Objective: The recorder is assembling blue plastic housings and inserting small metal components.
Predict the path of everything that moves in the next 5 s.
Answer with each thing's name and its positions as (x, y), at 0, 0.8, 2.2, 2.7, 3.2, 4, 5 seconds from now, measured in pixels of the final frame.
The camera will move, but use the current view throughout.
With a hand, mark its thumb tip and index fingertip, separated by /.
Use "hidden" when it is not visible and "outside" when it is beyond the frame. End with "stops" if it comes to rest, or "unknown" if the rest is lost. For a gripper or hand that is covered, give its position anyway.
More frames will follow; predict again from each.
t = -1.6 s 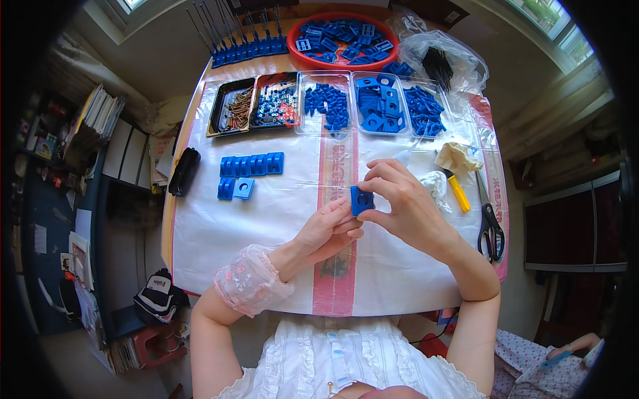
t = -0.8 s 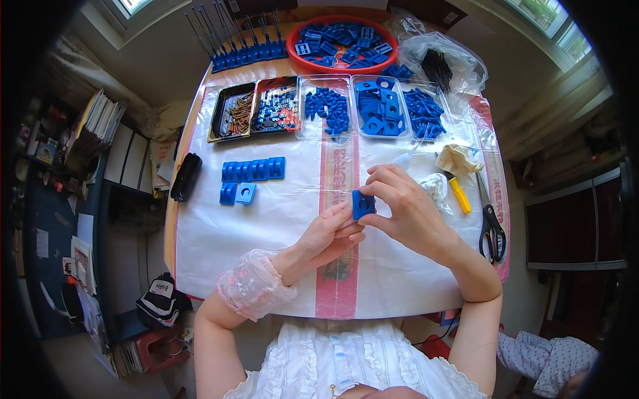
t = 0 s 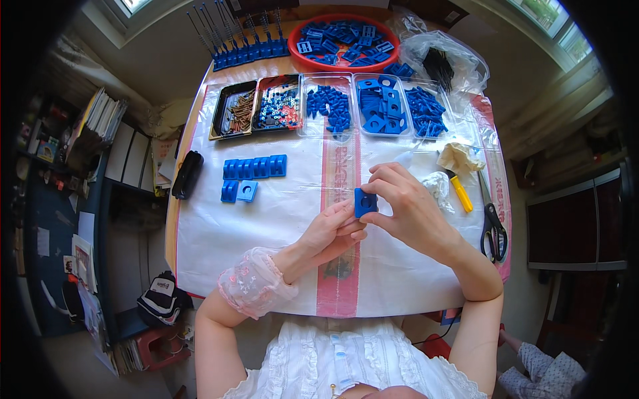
left hand: (352, 198)/(362, 208) (353, 199)/(364, 206) (353, 200)/(366, 204) (352, 200)/(365, 204) (352, 199)/(364, 206) (353, 199)/(367, 202) (358, 208)/(367, 194)

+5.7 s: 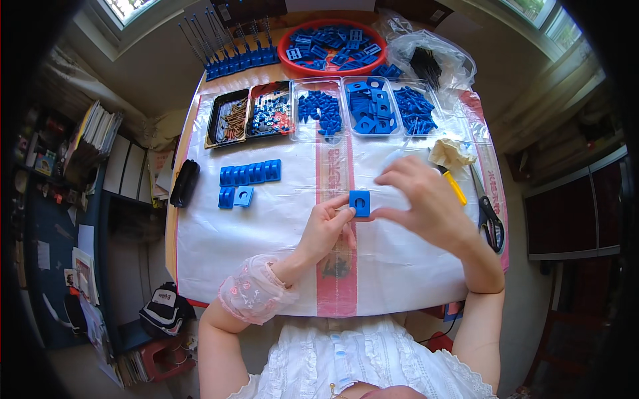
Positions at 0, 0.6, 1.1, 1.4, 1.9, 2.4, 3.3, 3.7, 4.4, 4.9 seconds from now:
crumpled beige tissue: (451, 154) (441, 154) (439, 150) (452, 146) (359, 209) (367, 209) (394, 204) (388, 207) (368, 204) (470, 153)
right hand: (385, 202)/(388, 181) (442, 150)/(447, 139) (438, 154)/(439, 147) (449, 151)/(445, 144) (363, 216)/(355, 203) (377, 216)/(365, 202) (398, 211)/(389, 201) (394, 214)/(386, 208) (384, 212)/(373, 202) (467, 159)/(471, 155)

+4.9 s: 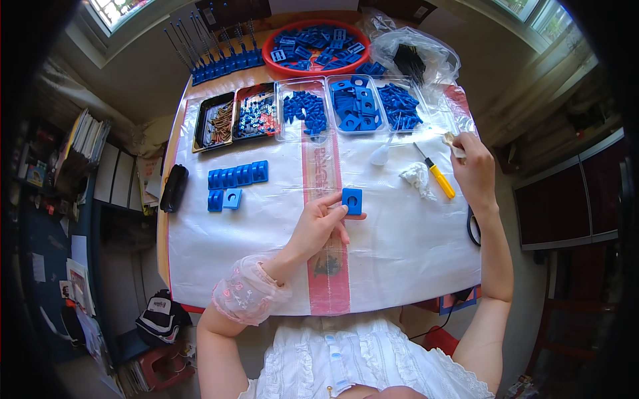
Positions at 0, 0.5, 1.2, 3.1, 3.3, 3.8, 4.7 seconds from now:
crumpled beige tissue: (455, 146) (440, 156) stops
right hand: (452, 152)/(456, 147) (399, 187)/(400, 172) (357, 218)/(358, 191) stops

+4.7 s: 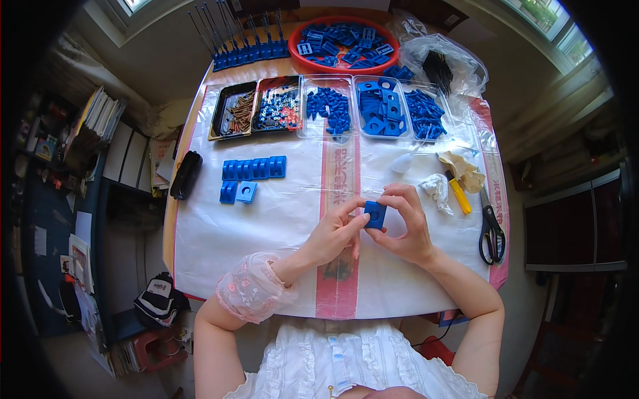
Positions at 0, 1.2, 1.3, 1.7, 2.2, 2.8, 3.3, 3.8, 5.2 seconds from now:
left hand: (366, 216)/(376, 208) (372, 228)/(378, 213) (372, 228)/(378, 214) (371, 225)/(378, 211) (370, 219)/(377, 207) (369, 216)/(377, 202) (369, 219)/(379, 203) (369, 219)/(378, 205) (372, 228)/(382, 210)
right hand: (374, 227)/(381, 202) (381, 216)/(385, 210) (382, 216)/(386, 212) (384, 212)/(387, 211) (383, 211)/(386, 207) (383, 212)/(385, 209) (382, 213)/(381, 211) (382, 213)/(380, 214) (381, 218)/(382, 217)

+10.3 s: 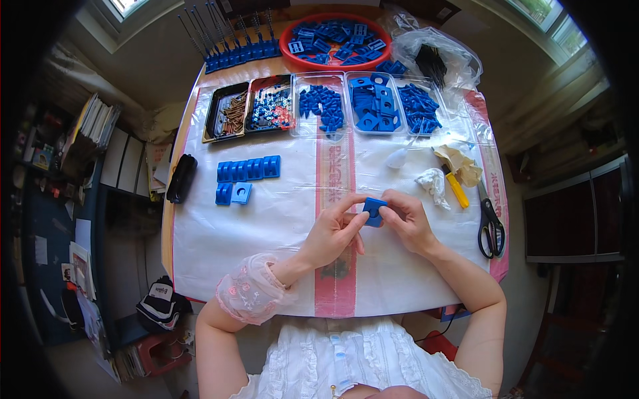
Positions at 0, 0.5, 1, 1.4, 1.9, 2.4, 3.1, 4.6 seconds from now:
right hand: (380, 210)/(381, 215) (376, 218)/(380, 212) (373, 222)/(377, 213) (371, 224)/(377, 212) (374, 221)/(379, 212) (379, 211)/(379, 215) (380, 209)/(378, 211) (375, 212)/(378, 214)

